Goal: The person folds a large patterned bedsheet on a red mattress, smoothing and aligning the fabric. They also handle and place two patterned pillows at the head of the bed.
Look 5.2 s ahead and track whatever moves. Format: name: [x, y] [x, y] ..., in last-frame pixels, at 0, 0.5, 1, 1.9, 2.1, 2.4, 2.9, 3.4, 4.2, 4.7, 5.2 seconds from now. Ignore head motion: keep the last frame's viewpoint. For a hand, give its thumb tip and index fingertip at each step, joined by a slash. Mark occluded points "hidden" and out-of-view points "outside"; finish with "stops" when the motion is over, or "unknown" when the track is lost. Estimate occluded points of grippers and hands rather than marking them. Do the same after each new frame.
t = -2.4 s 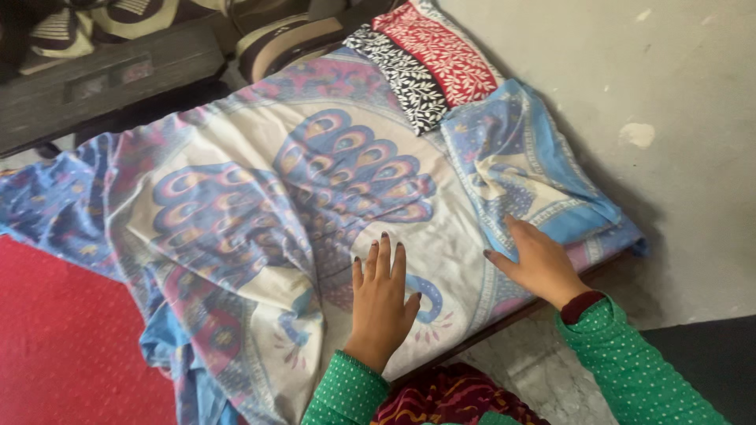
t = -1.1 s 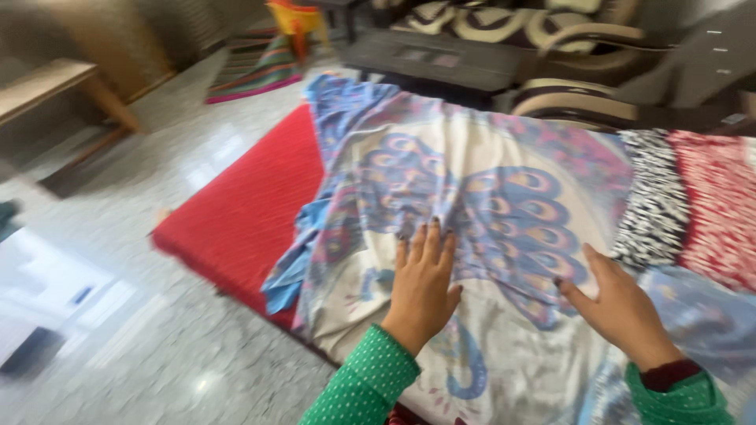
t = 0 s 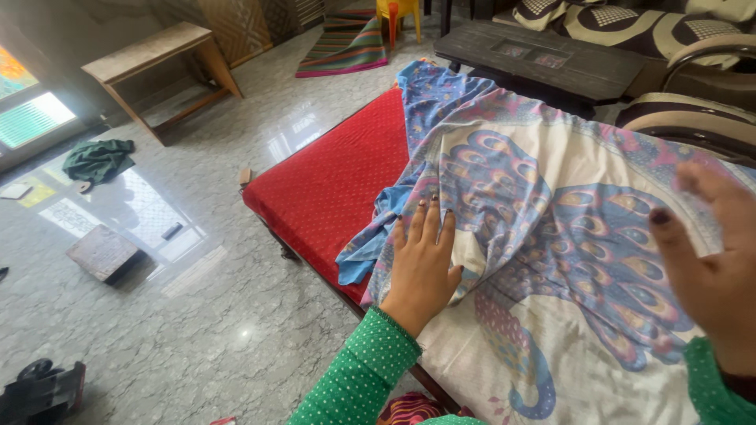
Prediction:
left hand: [459, 270]/[447, 213] [511, 274]/[512, 214] [640, 331]/[669, 269] outside outside outside outside outside outside outside outside
right hand: [649, 217]/[686, 178] [737, 260]/outside outside outside outside outside outside outside outside unknown

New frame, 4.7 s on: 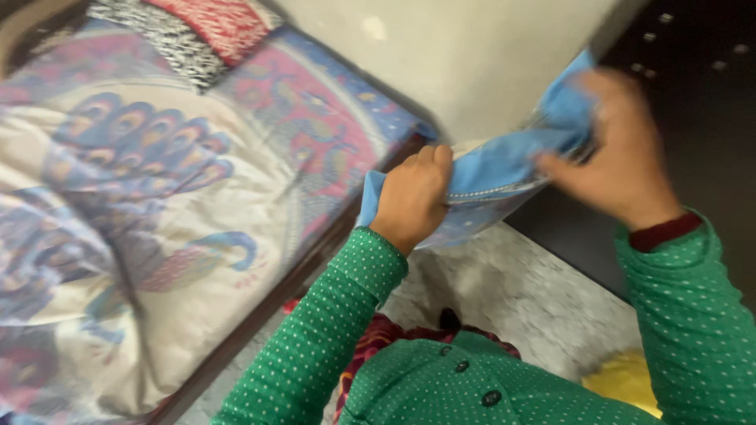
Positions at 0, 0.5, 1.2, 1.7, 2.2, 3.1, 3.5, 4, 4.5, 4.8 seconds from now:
blue patterned pillow: [496, 177] [497, 229] [471, 241] [457, 234] [458, 210] stops
red and black leaf-print pillow: [195, 33] [195, 33] [195, 33] [195, 33] [195, 33] [195, 33] [195, 33] [195, 33] [195, 33] [211, 21]
left hand: [436, 193]/[443, 169] [489, 208]/[493, 199] [481, 220]/[493, 187] [462, 218]/[472, 184] [451, 235]/[454, 187] [251, 261]/[214, 217] [232, 214]/[188, 165] [213, 112]/[184, 70] [208, 103]/[187, 69] [199, 111]/[176, 85]
right hand: [544, 160]/[579, 89] [512, 226]/[502, 196] [474, 224]/[478, 213] [474, 209]/[471, 201] [460, 215]/[457, 194] [254, 231]/[232, 191] [229, 176]/[210, 138] [234, 109]/[237, 90] [246, 88]/[249, 97] [246, 76]/[248, 85]

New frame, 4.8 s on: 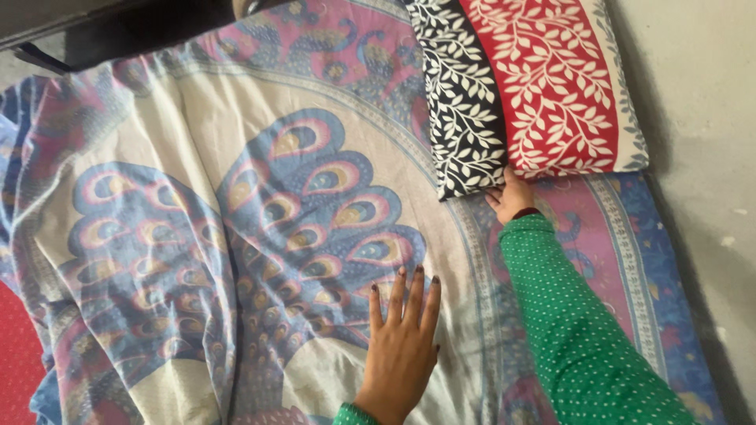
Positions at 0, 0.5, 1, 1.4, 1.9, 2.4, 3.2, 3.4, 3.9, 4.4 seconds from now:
red and black leaf-print pillow: [532, 89] [528, 95] [526, 268] outside outside outside outside outside outside outside
left hand: [438, 347]/[433, 281] [438, 358]/[450, 301] outside outside outside unknown
right hand: [510, 166]/[502, 169] [534, 199]/[530, 210] outside outside outside unknown

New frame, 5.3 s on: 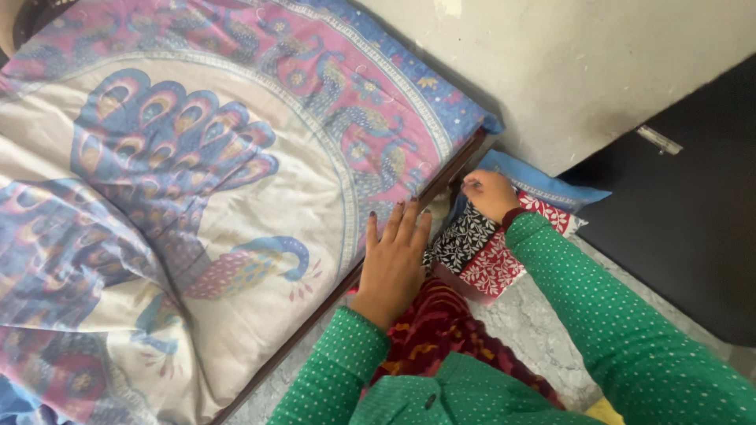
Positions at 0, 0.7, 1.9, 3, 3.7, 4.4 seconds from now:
peacock-print bedsheet: [148, 201] [188, 196] [144, 152] [11, 232] [39, 199] [52, 176]
left hand: [413, 252]/[426, 209] [423, 181]/[423, 143] [399, 175]/[346, 122] [214, 195]/[210, 195] [75, 278]/[81, 275] [90, 289]/[57, 298]
right hand: [465, 187]/[466, 181] [490, 137]/[494, 123] [412, 84]/[397, 90] [287, 149]/[264, 129] outside outside

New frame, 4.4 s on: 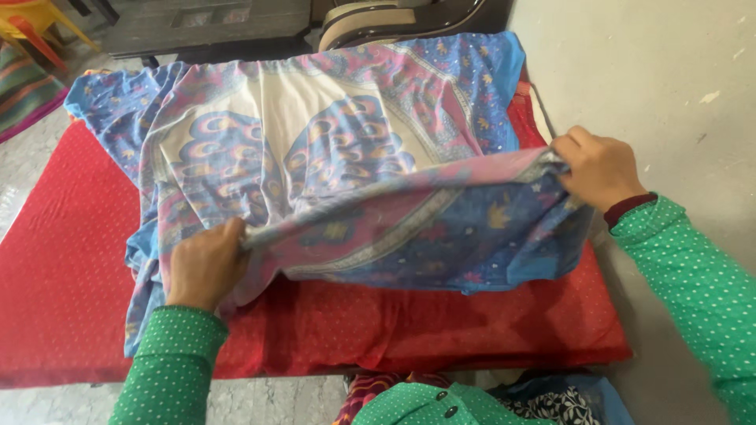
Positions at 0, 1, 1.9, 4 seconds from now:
peacock-print bedsheet: [301, 171] [292, 31] [316, 99] [304, 78]
left hand: [254, 243]/[237, 235] [90, 13]/outside [119, 99]/[124, 82] [191, 170]/[162, 152]
right hand: [556, 166]/[556, 152] [580, 17]/[584, 8] [611, 52]/[612, 30] [602, 121]/[599, 115]

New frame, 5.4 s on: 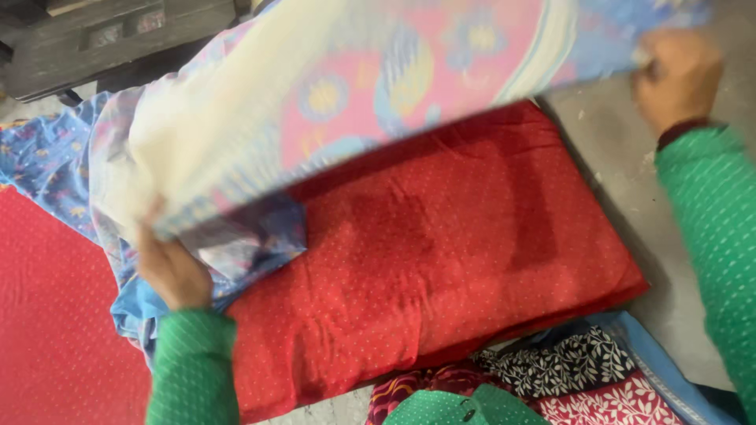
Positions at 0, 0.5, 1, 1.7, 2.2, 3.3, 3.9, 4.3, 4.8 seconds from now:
peacock-print bedsheet: [272, 118] [292, 167] [310, 194] [343, 196] [381, 217] [384, 212] [383, 209] [367, 207] [334, 217]
left hand: [159, 238]/[151, 200] [293, 323]/[287, 298] [327, 376]/[318, 357] [365, 362]/[351, 357] [483, 350]/[489, 318] [480, 352]/[484, 323] [471, 356]/[478, 328] [457, 355]/[458, 319] [404, 380]/[394, 340]
right hand: [649, 74]/[645, 58] [605, 217]/[602, 203] [615, 285]/[612, 277] [608, 337]/[606, 325] [634, 294]/[631, 302] [605, 281]/[611, 280] [657, 296]/[661, 292] [579, 297]/[595, 275] [615, 307]/[641, 303]

